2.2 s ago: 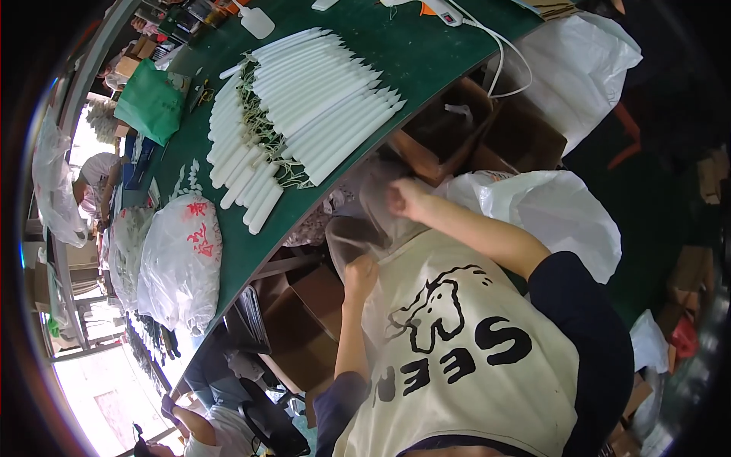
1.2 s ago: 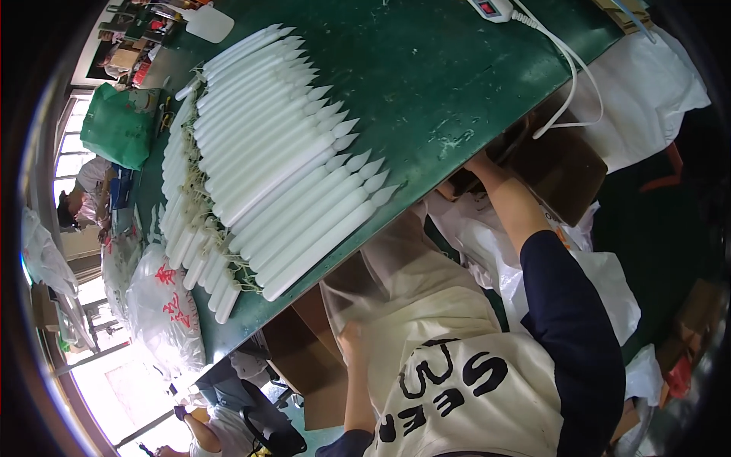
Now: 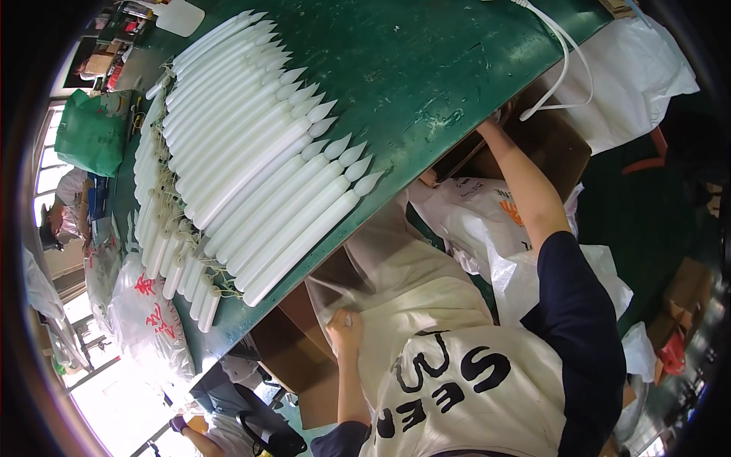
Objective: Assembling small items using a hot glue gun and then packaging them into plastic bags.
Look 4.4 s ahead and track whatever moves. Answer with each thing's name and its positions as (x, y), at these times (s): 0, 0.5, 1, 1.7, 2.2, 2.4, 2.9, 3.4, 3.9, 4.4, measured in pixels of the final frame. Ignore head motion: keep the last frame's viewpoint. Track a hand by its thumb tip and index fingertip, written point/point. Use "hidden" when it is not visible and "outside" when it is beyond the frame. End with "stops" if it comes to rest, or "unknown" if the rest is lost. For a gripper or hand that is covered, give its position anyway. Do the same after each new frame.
small open cardboard box: (463, 154) (463, 154) (463, 154) (463, 154) (468, 128) (463, 133) (457, 139) (460, 142) (445, 168) (445, 168)
left hand: (351, 311)/(348, 319) (349, 314)/(346, 323) (348, 318)/(347, 319) (352, 307)/(349, 315) (349, 312)/(347, 319) (347, 313)/(345, 321) (347, 315)/(345, 323) (350, 311)/(347, 322) (353, 338)/(352, 342) (360, 337)/(359, 343)
right hand: (459, 88)/(460, 87) (457, 53)/(446, 44) (466, 70)/(463, 65) (454, 126)/(460, 110) (431, 178)/(426, 172) (450, 188)/(445, 176) (452, 178)/(454, 177) (453, 203)/(458, 191) (413, 132)/(417, 118) (415, 154)/(414, 149)

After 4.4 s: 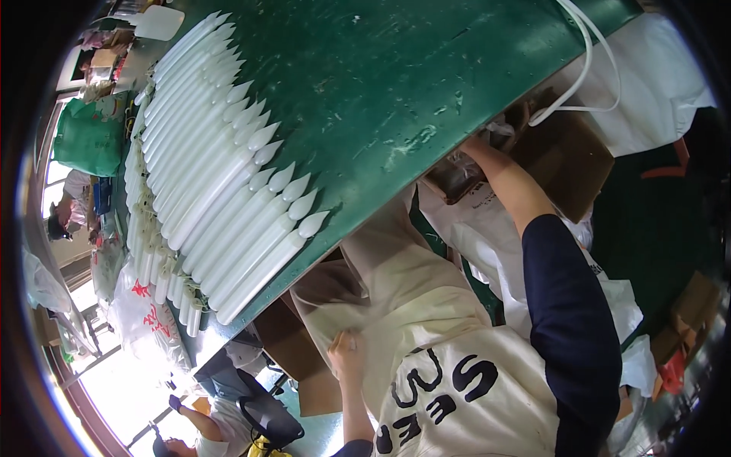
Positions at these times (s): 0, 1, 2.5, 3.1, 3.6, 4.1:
clear plastic bag with red print: hidden hidden (481, 120) (384, 234) (372, 322) (262, 423)
left hand: (354, 334)/(353, 339) (356, 344)/(356, 349) (368, 306)/(363, 311) (316, 315)/(313, 325) (358, 342)/(349, 347) (245, 402)/(249, 418)
right hand: (431, 142)/(431, 136) (510, 194)/(509, 184) (497, 63)/(484, 66) (369, 269)/(363, 259) (401, 385)/(390, 378) outside

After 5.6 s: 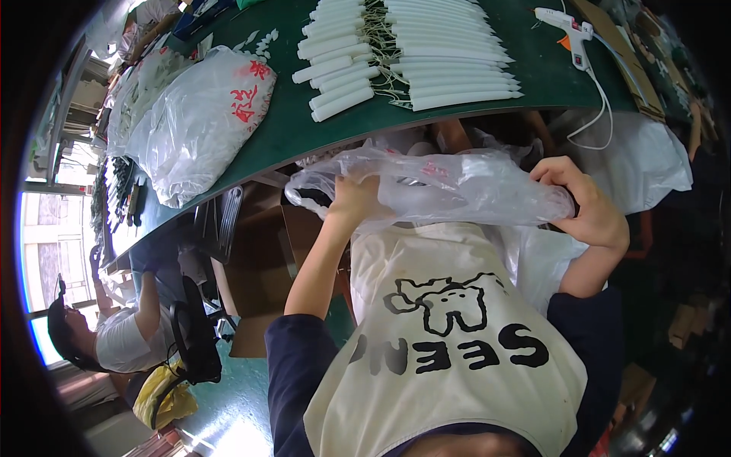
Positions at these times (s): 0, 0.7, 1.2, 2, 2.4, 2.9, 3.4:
clear plastic bag with red print: (434, 189) (429, 191) (430, 217) (428, 182) (446, 194) (478, 197) (492, 170)
left hand: (388, 213)/(377, 176) (304, 199)/(282, 171) (435, 235)/(445, 219) (419, 214)/(409, 180) (423, 215)/(420, 180) (434, 233)/(418, 174) (399, 231)/(383, 209)
right hand: (548, 222)/(533, 174) (554, 206)/(557, 184) (446, 243)/(427, 207) (430, 202)/(436, 170) (415, 247)/(418, 178) (457, 200)/(457, 178) (517, 150)/(506, 142)

